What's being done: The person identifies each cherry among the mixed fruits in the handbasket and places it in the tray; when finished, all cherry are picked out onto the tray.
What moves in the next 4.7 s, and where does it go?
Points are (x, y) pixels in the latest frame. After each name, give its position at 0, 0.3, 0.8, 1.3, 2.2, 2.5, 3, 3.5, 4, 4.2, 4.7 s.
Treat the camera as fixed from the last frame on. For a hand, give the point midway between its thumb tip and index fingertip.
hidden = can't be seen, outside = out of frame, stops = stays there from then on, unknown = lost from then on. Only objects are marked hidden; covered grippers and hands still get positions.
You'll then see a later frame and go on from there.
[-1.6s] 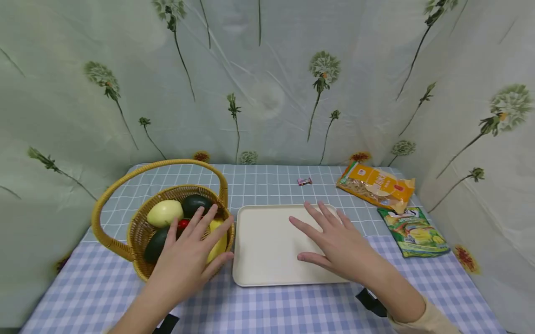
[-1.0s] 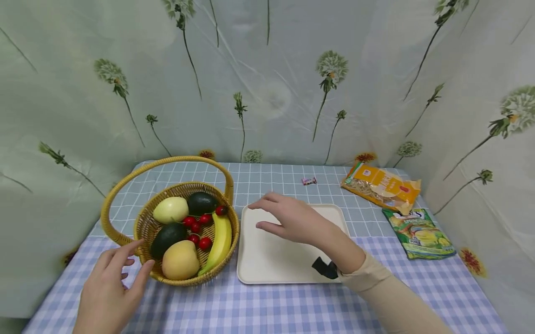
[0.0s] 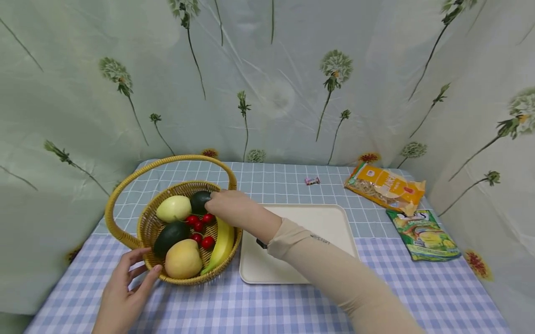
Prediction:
red cherry: hidden hidden hidden hidden hidden (214, 218) (215, 217) (230, 219) (260, 214) (261, 220) (258, 227)
right hand: (213, 215) (212, 214) (211, 212) (211, 212) (215, 220) (211, 223) (209, 224) (225, 224) (254, 219) (256, 225) (252, 232)

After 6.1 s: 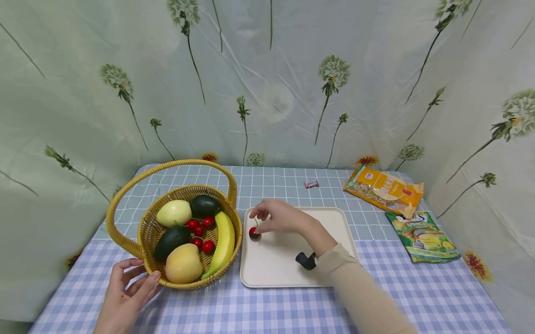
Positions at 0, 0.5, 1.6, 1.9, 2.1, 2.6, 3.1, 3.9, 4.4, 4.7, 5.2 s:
red cherry: (208, 247) (208, 247) hidden hidden hidden hidden hidden (218, 224) (252, 220) (271, 223) (277, 228)
right hand: (250, 228) (218, 231) (193, 248) (195, 251) (199, 251) (203, 253) (203, 252) (210, 230) (247, 226) (266, 226) (273, 232)

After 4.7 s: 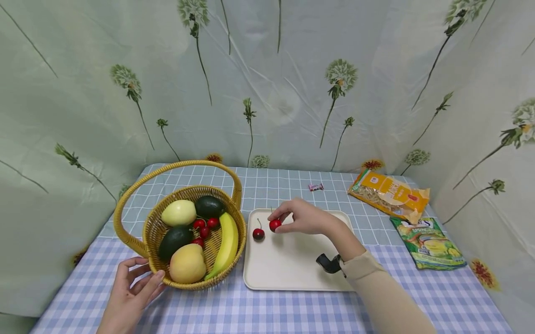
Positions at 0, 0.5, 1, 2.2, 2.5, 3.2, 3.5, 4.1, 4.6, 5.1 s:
right hand: (270, 228) (276, 234) (273, 233) (271, 233) (271, 224) (229, 224) (210, 226) (190, 230) (190, 234) (194, 235)

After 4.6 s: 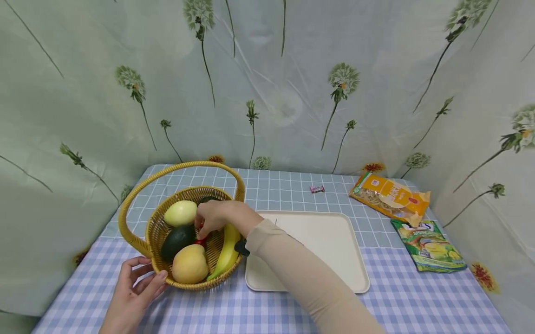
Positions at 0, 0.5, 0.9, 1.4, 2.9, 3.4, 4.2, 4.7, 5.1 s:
red cherry: hidden hidden hidden hidden (222, 226) (261, 223) (294, 227) stops
right hand: (193, 235) (197, 236) (201, 237) (205, 242) (218, 231) (256, 227) (291, 230) stops

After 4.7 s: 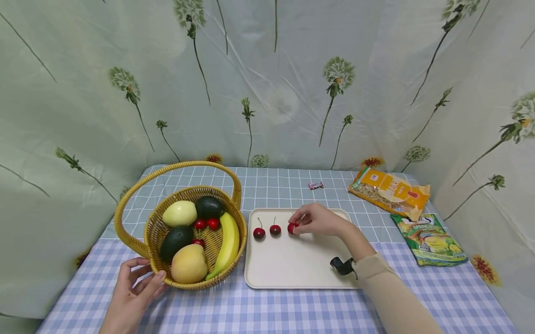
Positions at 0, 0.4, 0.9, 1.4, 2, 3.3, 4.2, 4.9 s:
right hand: (290, 230) (290, 230) (291, 230) (292, 231) (292, 232) (229, 219) (197, 226) (194, 232)

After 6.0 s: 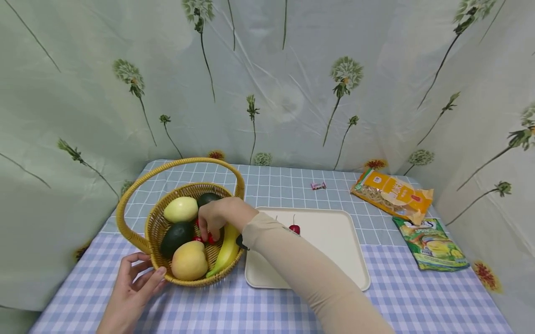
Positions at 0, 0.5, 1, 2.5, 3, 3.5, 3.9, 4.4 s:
red cherry: (211, 238) (211, 240) (212, 240) (283, 213) (314, 221) (313, 226) stops
right hand: (208, 242) (208, 245) (208, 245) (275, 220) (308, 226) (307, 231) stops

